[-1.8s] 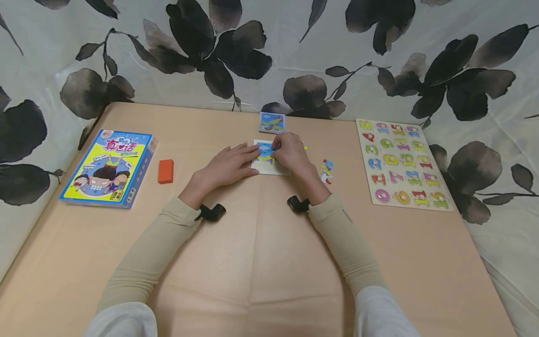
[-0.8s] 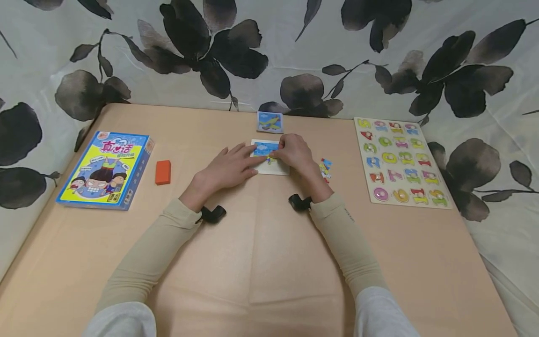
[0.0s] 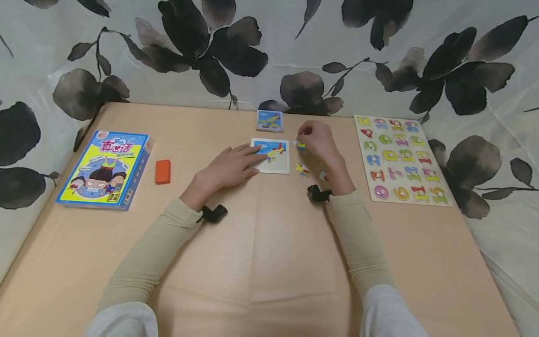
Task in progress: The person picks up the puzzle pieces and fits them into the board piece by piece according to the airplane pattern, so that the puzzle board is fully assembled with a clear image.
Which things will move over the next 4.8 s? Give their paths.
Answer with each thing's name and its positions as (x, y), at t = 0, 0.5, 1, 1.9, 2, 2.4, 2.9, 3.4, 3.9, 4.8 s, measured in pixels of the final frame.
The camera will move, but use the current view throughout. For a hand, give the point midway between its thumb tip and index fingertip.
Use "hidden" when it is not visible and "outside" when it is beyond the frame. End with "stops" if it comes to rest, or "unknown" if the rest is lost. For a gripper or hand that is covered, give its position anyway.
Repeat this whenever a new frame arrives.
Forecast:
blue puzzle piece with yellow patch: (323, 164) (323, 164) (323, 164) (323, 164) (323, 164) (323, 164) (323, 164) (325, 163) (307, 156) (279, 154)
right hand: (298, 135) (296, 144) (301, 145) (300, 141) (300, 142) (300, 142) (310, 150) (325, 162) (308, 152) (281, 150)

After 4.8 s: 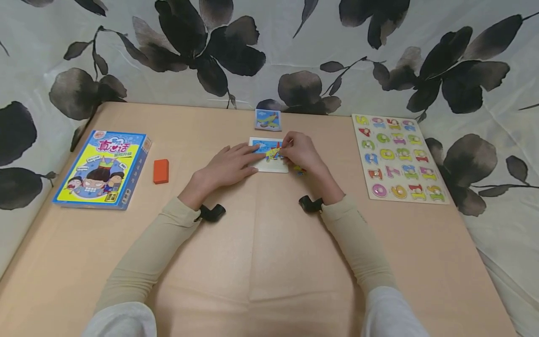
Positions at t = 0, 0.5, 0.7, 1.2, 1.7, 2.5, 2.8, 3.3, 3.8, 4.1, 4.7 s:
right hand: (279, 149) (279, 150) (280, 150) (278, 151) (276, 153) (280, 153) (286, 154) (296, 165) (296, 168) (297, 167) (294, 146)

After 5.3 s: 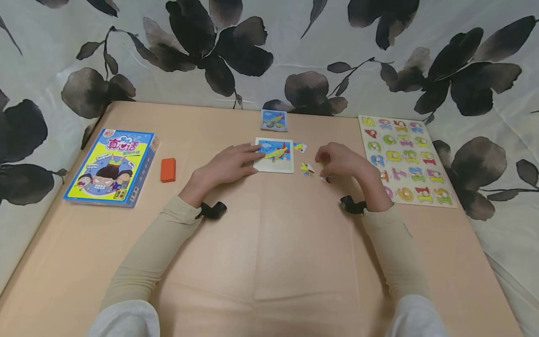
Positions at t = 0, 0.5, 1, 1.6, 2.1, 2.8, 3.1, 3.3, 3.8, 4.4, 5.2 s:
pale puzzle piece with red patch: (327, 178) (326, 176) (326, 176) (326, 174) (326, 174) (303, 160) (286, 161) (275, 162) (267, 163) stops
right hand: (317, 168) (327, 175) (327, 178) (328, 178) (327, 175) (309, 157) (288, 156) (278, 157) (267, 157) (265, 160) (269, 161)

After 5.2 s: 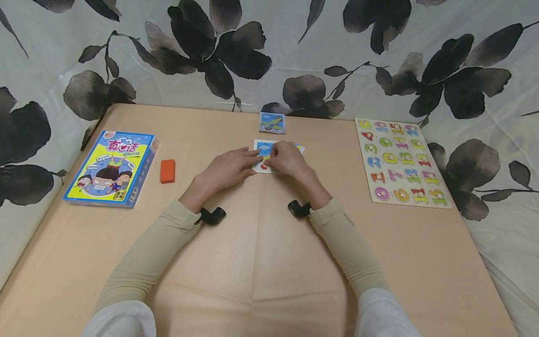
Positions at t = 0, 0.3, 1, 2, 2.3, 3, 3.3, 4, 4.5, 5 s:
puzzle piece with yellow wing stripe: hidden hidden (301, 166) (294, 161) (282, 160) (274, 164) stops
right hand: (268, 162) (283, 158) (300, 167) (297, 156) (287, 157) (275, 164) (275, 165) (276, 165) (280, 163) (297, 146)

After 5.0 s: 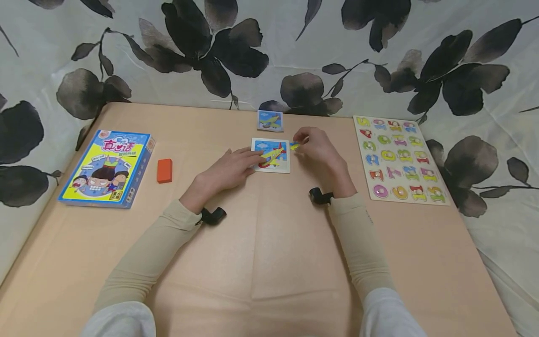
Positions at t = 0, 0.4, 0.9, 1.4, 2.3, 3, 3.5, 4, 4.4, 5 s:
yellow, white and blue puzzle piece: (295, 147) (296, 147) (298, 148) (296, 154) (283, 164) stops
right hand: (295, 144) (294, 147) (297, 148) (296, 149) (283, 161) (284, 162) (284, 162) (285, 161) (284, 159) (284, 156)

